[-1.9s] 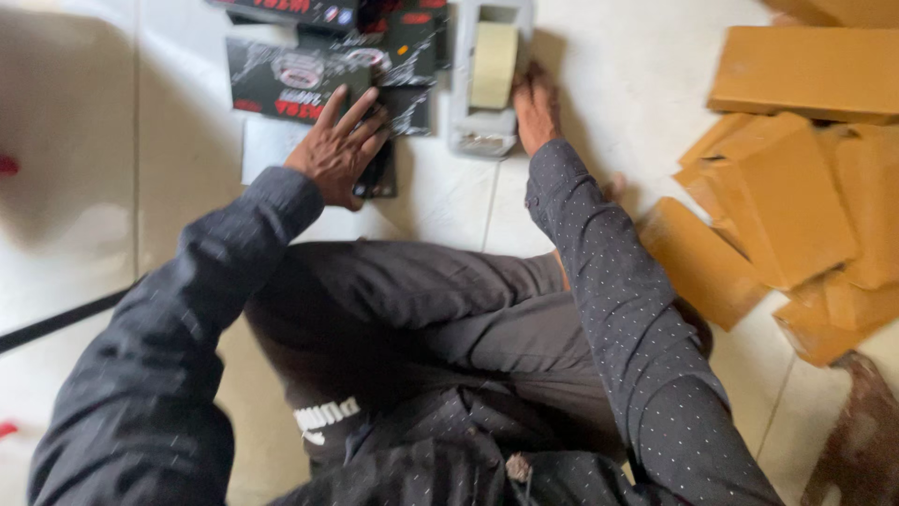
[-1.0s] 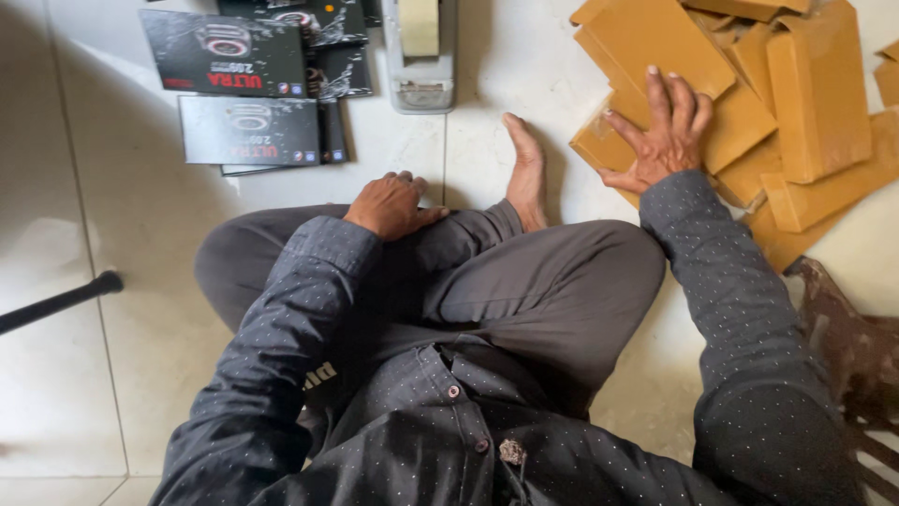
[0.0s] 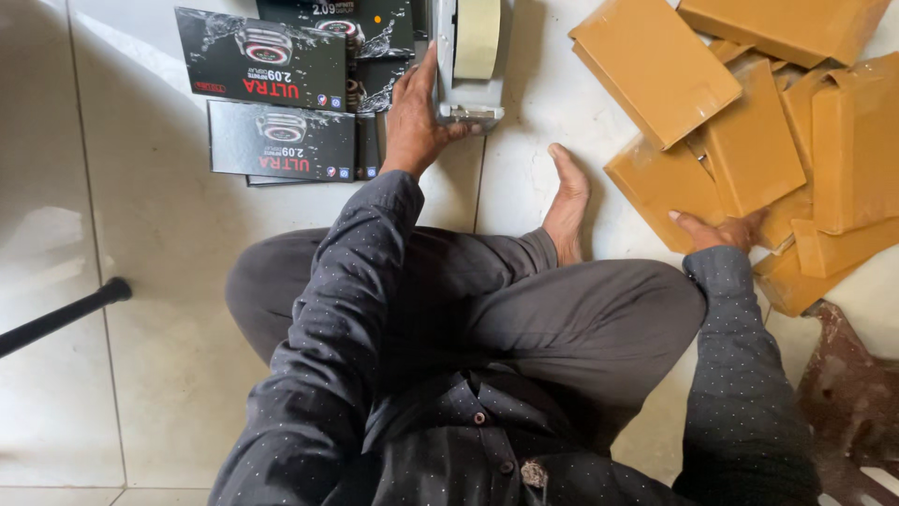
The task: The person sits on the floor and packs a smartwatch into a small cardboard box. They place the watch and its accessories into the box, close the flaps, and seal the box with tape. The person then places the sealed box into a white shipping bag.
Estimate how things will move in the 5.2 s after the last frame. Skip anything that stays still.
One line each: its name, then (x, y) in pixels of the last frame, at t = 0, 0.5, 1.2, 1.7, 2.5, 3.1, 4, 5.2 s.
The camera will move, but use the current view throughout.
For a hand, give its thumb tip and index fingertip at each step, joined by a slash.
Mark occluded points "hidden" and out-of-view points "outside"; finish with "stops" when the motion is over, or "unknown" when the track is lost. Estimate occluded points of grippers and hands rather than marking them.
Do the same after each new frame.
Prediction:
grey tape dispenser: (473, 56) (480, 53) (492, 63) (489, 54) (499, 16) stops
brown cardboard box: (655, 66) (655, 66) (655, 66) (655, 66) (655, 66) (655, 66) (655, 66) outside
brown cardboard box: (663, 190) (624, 119) stops
brown cardboard box: (751, 138) (714, 87) stops
left hand: (473, 136)/(432, 39) (469, 130)/(440, 24) (431, 31)/outside (415, 45)/outside (330, 42)/(418, 6) (408, 45)/(460, 3) (441, 49)/(473, 3) (431, 28)/outside
right hand: (675, 208)/(747, 193) (561, 52)/(550, 29) (578, 43)/outside (585, 52)/outside (663, 92)/(583, 24) (602, 74)/(535, 14) (535, 74)/(512, 10) (640, 43)/outside

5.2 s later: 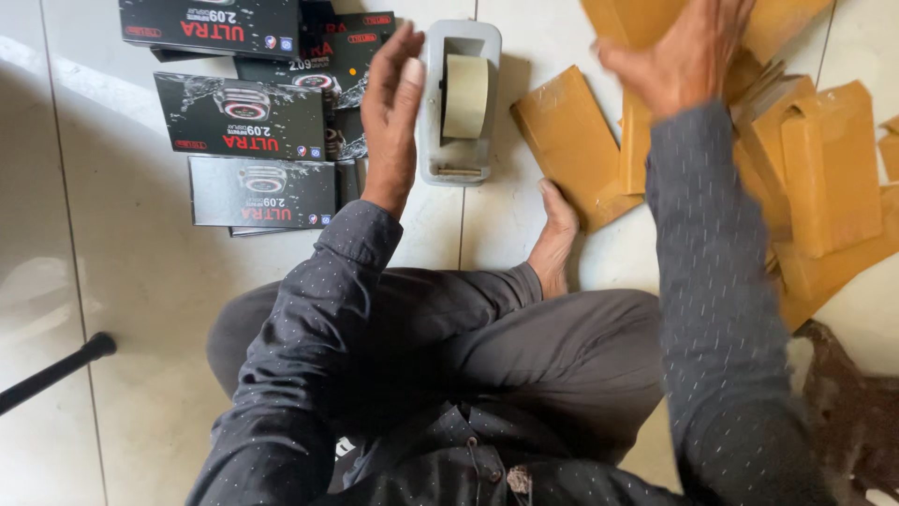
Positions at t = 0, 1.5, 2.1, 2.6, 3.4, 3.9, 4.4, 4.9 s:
brown cardboard box: (649, 31) (503, 174) (490, 162) (486, 178) (487, 170) (473, 192) (473, 201) (471, 200)
black ULTRA smartwatch box: (263, 193) (263, 193) (263, 193) (263, 193) (313, 140) (443, 84) (455, 99) (494, 129)
left hand: (424, 73)/(412, 23) (472, 124)/(479, 104) (453, 126)/(461, 92) (401, 109)/(410, 92) (344, 168)/(281, 94) (386, 90)/(373, 65) (419, 101)/(361, 34) (463, 162)/(454, 87)
right hand: (615, 79)/(682, 9) (549, 107)/(540, 110) (525, 129)/(524, 109) (530, 141)/(511, 116) (524, 134)/(503, 106) (508, 142)/(492, 131) (510, 151)/(481, 132) (510, 135)/(496, 116)

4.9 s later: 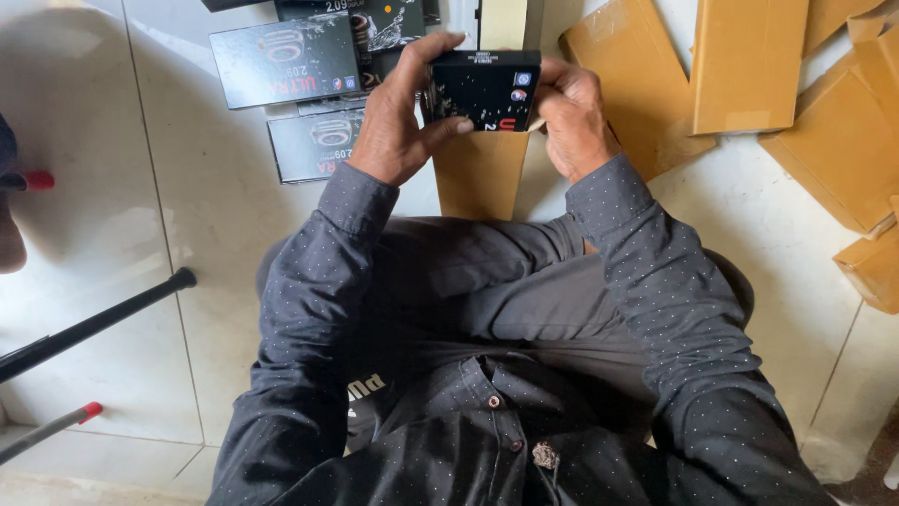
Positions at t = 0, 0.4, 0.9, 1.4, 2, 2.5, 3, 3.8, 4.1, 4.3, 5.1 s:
brown cardboard box: (480, 169) (496, 135) (483, 165) (483, 172) (485, 184) (311, 121) (370, 131) (489, 94) (472, 131) (484, 151) (496, 185)
black ULTRA smartwatch box: (480, 93) (502, 89) hidden hidden hidden hidden hidden hidden hidden hidden hidden
brown cardboard box: (636, 84) (636, 84) (636, 84) (636, 84) (636, 84) (636, 84) (636, 84) (636, 84) (641, 92) (697, 87) (674, 104)
brown cardboard box: (747, 63) (747, 63) (747, 63) (747, 63) (747, 63) (747, 63) (747, 63) (747, 63) (747, 63) (773, 99) (752, 96)
left hand: (472, 126)/(453, 39) (503, 148)/(431, 31) (487, 112)/(459, 71) (462, 70)/(450, 67) (477, 101)/(467, 100) (253, 51)/(205, 9) (344, 50)/(314, 23) (461, 28)/(440, 11) (463, 74)/(442, 55) (480, 92)/(456, 70) (490, 110)/(494, 62)
right hand: (530, 90)/(512, 69) (574, 56)/(560, 7) (529, 77)/(522, 77) (539, 66)/(523, 63) (526, 97)/(522, 102) (480, 156)/(472, 154) (496, 102)/(491, 83) (532, 130)/(527, 136) (569, 101)/(566, 104) (627, 63)/(643, 51) (528, 22)/(535, 15)

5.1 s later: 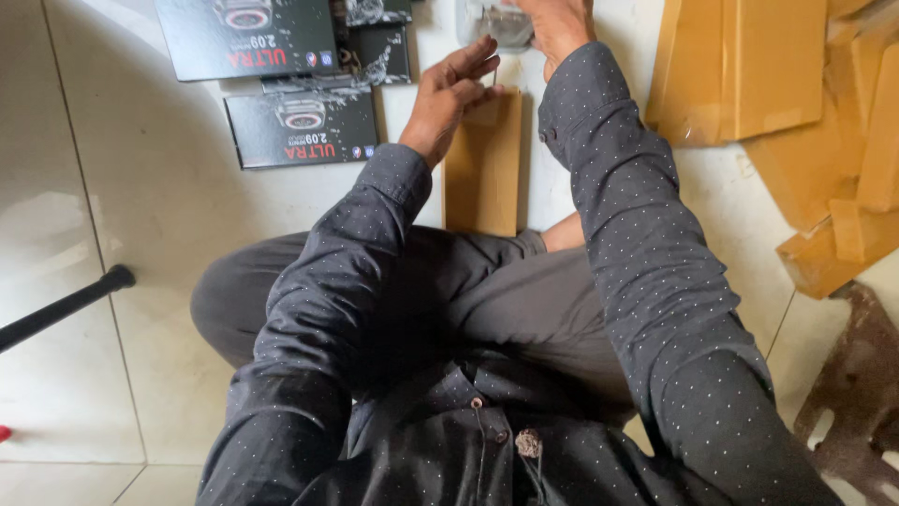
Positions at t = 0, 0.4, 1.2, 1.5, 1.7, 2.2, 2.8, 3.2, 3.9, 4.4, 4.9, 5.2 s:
brown cardboard box: (485, 163) (478, 164) (486, 159) (486, 159) (486, 159) (482, 154) (486, 152) (472, 178) (472, 185) (484, 142) (496, 149) (498, 150)
left hand: (481, 86)/(486, 38) (463, 96)/(480, 32) (508, 33)/(511, 43) (510, 37)/(511, 41) (505, 52)/(501, 54) (488, 71)/(482, 70) (486, 72)/(479, 81) (458, 156)/(452, 119) (451, 173)/(433, 152) (421, 114)/(408, 97) (450, 109)/(426, 100) (468, 133)/(454, 99)
right hand: (520, 1)/outside (517, 3)/(518, 9) (511, 59)/(507, 70) (504, 63)/(502, 77) (499, 70)/(502, 81) (489, 90)/(518, 84) (482, 105)/(522, 86) (468, 187)/(500, 150) (490, 201)/(521, 148) (547, 129)/(567, 106) (555, 120)/(570, 116) (521, 129)/(558, 99)

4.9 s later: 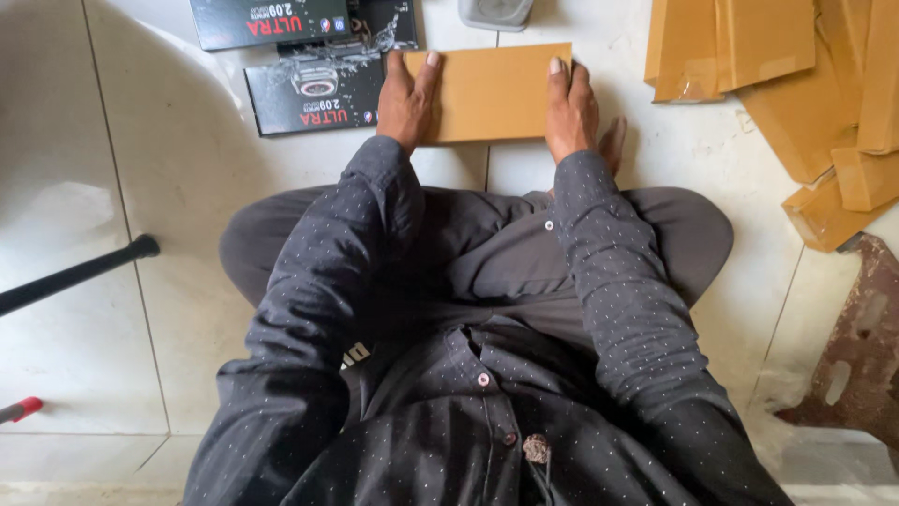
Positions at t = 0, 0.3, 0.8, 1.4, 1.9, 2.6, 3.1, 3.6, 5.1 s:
left hand: (436, 49)/(410, 41) (458, 77)/(441, 39) (471, 75)/(462, 36) (455, 65)/(452, 59) (470, 91)/(456, 56) (442, 106)/(437, 70) (431, 45)/(424, 71) (426, 27)/(418, 64) (455, 163)/(452, 61)
right hand: (554, 58)/(572, 53) (517, 70)/(558, 34) (487, 66)/(503, 48) (498, 53)/(512, 52) (503, 66)/(532, 41) (520, 95)/(522, 61) (446, 74)/(461, 81) (576, 6)/(551, 61) (521, 59)/(544, 60)

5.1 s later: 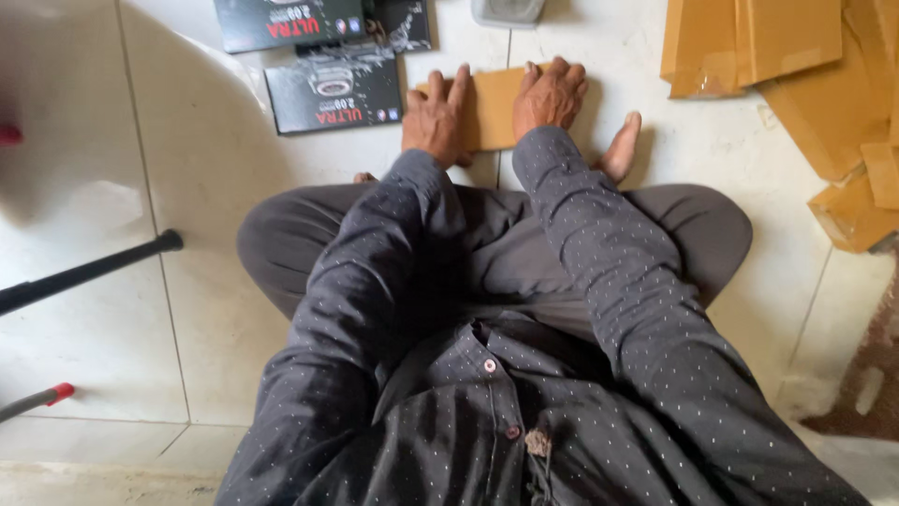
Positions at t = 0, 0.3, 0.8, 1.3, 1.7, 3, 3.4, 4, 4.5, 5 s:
brown cardboard box: (492, 108) (484, 90) (485, 90) (492, 90) (493, 93) hidden hidden hidden hidden hidden
black ULTRA smartwatch box: hidden hidden hidden hidden hidden outside outside outside (371, 47) (337, 24)
left hand: (462, 165)/(459, 63) (474, 149)/(457, 43) (491, 154)/(456, 40) (479, 149)/(458, 45) (473, 147)/(453, 53) (462, 100)/(446, 74) outside outside (395, 98)/(396, 101) (342, 85)/(305, 84)
right hand: (529, 60)/(552, 61) (473, 78)/(533, 34) (498, 61)/(536, 48) (521, 46)/(542, 49) (506, 54)/(547, 52) unknown

